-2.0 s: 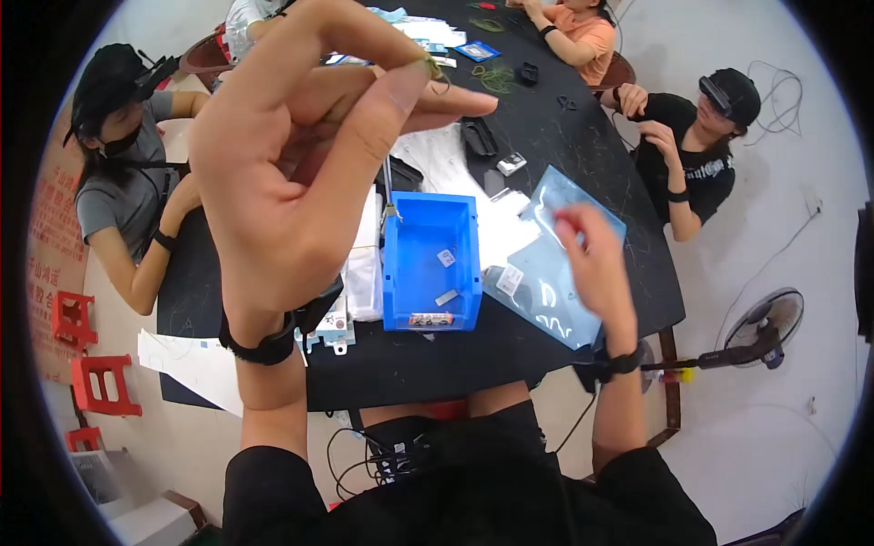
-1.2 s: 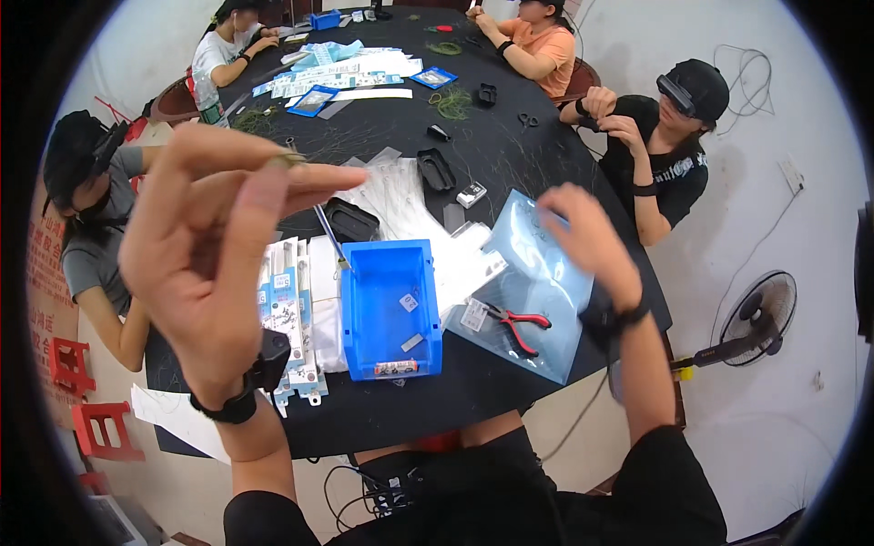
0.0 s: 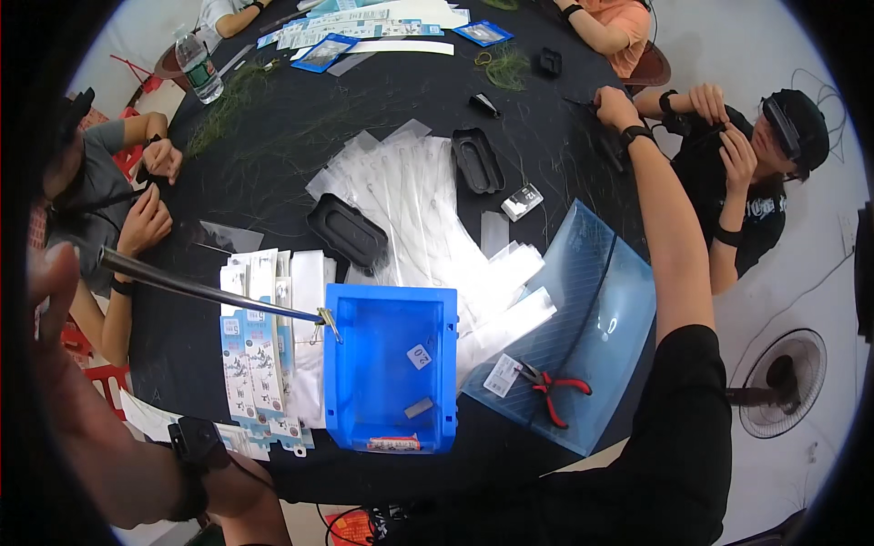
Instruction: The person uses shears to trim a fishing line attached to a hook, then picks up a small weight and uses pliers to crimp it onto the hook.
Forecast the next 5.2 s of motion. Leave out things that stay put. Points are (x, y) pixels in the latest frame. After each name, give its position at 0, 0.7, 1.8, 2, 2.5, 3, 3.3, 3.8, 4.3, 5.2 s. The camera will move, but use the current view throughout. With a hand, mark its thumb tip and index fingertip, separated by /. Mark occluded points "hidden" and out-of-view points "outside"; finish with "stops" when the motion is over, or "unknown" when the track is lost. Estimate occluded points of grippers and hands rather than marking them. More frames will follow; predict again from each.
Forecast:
black shears: (589, 105) (741, 57) (131, 439) (142, 494) (138, 475) (130, 467) (123, 449) (102, 413) (89, 418) (93, 420)
fishing hook with green line: hidden (63, 322) hidden hidden hidden hidden hidden hidden (61, 382) hidden
right hand: (600, 107)/(598, 100) (717, 82)/(686, 67) (228, 299)/(203, 207) (269, 284)/(235, 200) (361, 259)/(363, 177) (378, 253)/(375, 165) (371, 257)/(379, 149) (365, 257)/(379, 151) (356, 257)/(364, 161) (364, 249)/(378, 194)

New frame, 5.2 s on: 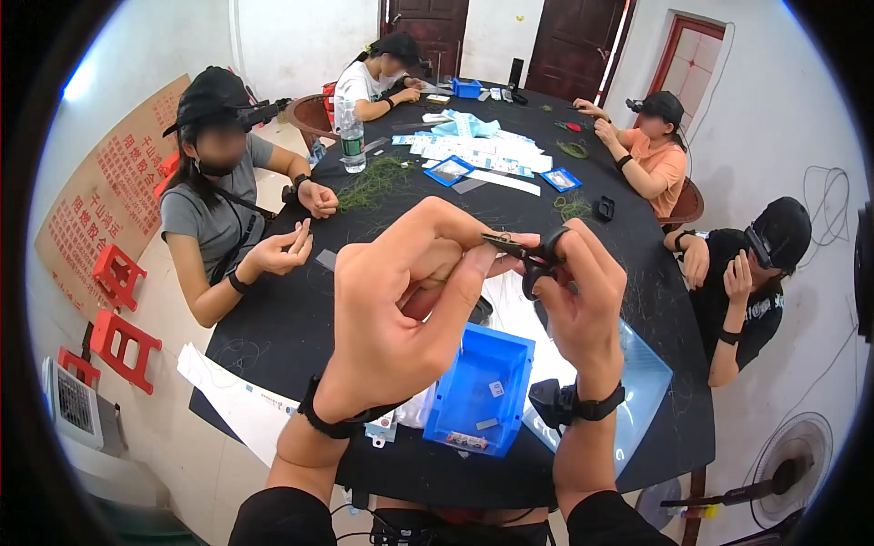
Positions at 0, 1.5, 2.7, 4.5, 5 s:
black shears: (527, 254) (535, 307) (520, 318) (512, 315) (514, 311)
fishing hook with green line: (500, 239) (491, 304) (481, 320) stops
left hand: (492, 263)/(495, 261) (474, 307)/(470, 304) (466, 327)/(472, 325) (463, 320)/(470, 312) (465, 318)/(473, 307)
right hand: (527, 280)/(548, 257) (555, 348)/(560, 295) (544, 356)/(551, 311) (533, 350)/(551, 308) (536, 339)/(547, 314)

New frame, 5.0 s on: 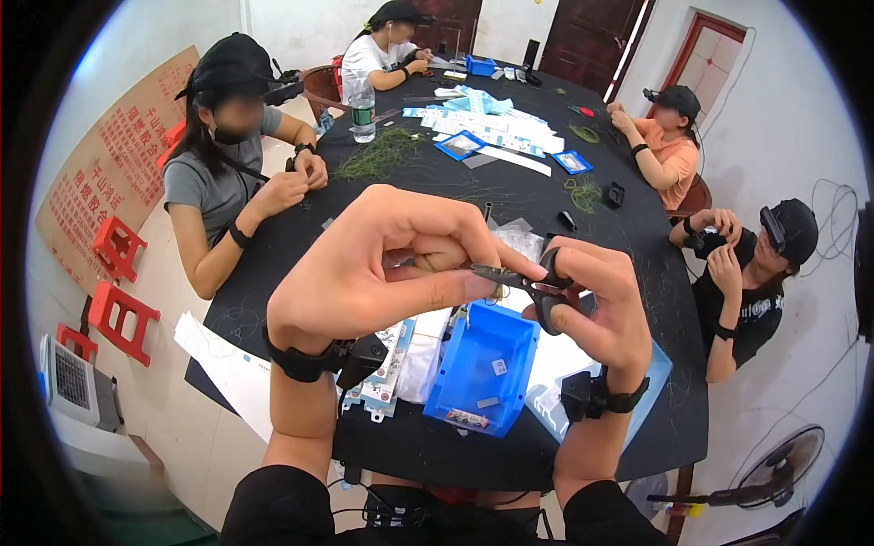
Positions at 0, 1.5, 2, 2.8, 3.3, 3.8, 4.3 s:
black shears: (530, 285) (548, 329) (548, 329) hidden hidden hidden hidden
fishing hook with green line: (497, 288) (516, 265) (508, 229) (507, 234) (515, 245) (517, 233) (480, 200)
left hand: (483, 288)/(492, 276) (497, 257)/(499, 254) (488, 232)/(483, 227) (487, 239)/(487, 226) (496, 245)/(504, 229) (498, 237)/(499, 225) (465, 197)/(472, 184)
right hand: (548, 316)/(561, 291) (583, 275)/(585, 273) (522, 233)/(513, 226) (512, 247)/(510, 241) (524, 245)/(511, 252) (540, 230)/(521, 237) (469, 233)/(482, 196)

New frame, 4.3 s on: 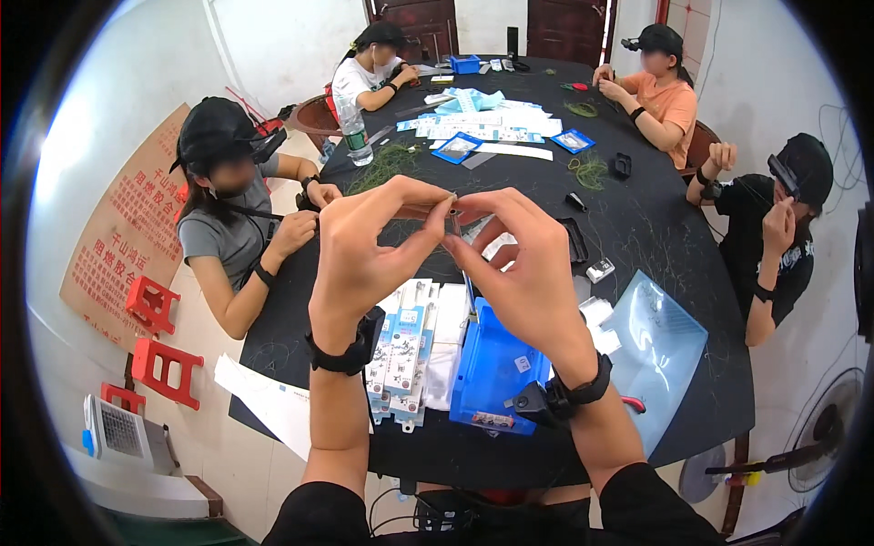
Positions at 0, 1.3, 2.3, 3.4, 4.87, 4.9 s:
fishing hook with green line: (453, 207) (469, 216) (451, 209) (458, 215) (443, 223) (444, 224)
left hand: (438, 207)/(441, 194) (457, 218)/(455, 215) (436, 195)/(447, 215) (450, 217)/(449, 236) (444, 259)/(439, 238) (444, 260)/(440, 238)
right hand: (450, 241)/(454, 203) (481, 217)/(481, 209) (463, 230)/(458, 204) (472, 227)/(462, 194) (577, 390)/(576, 376) (578, 389)/(578, 377)

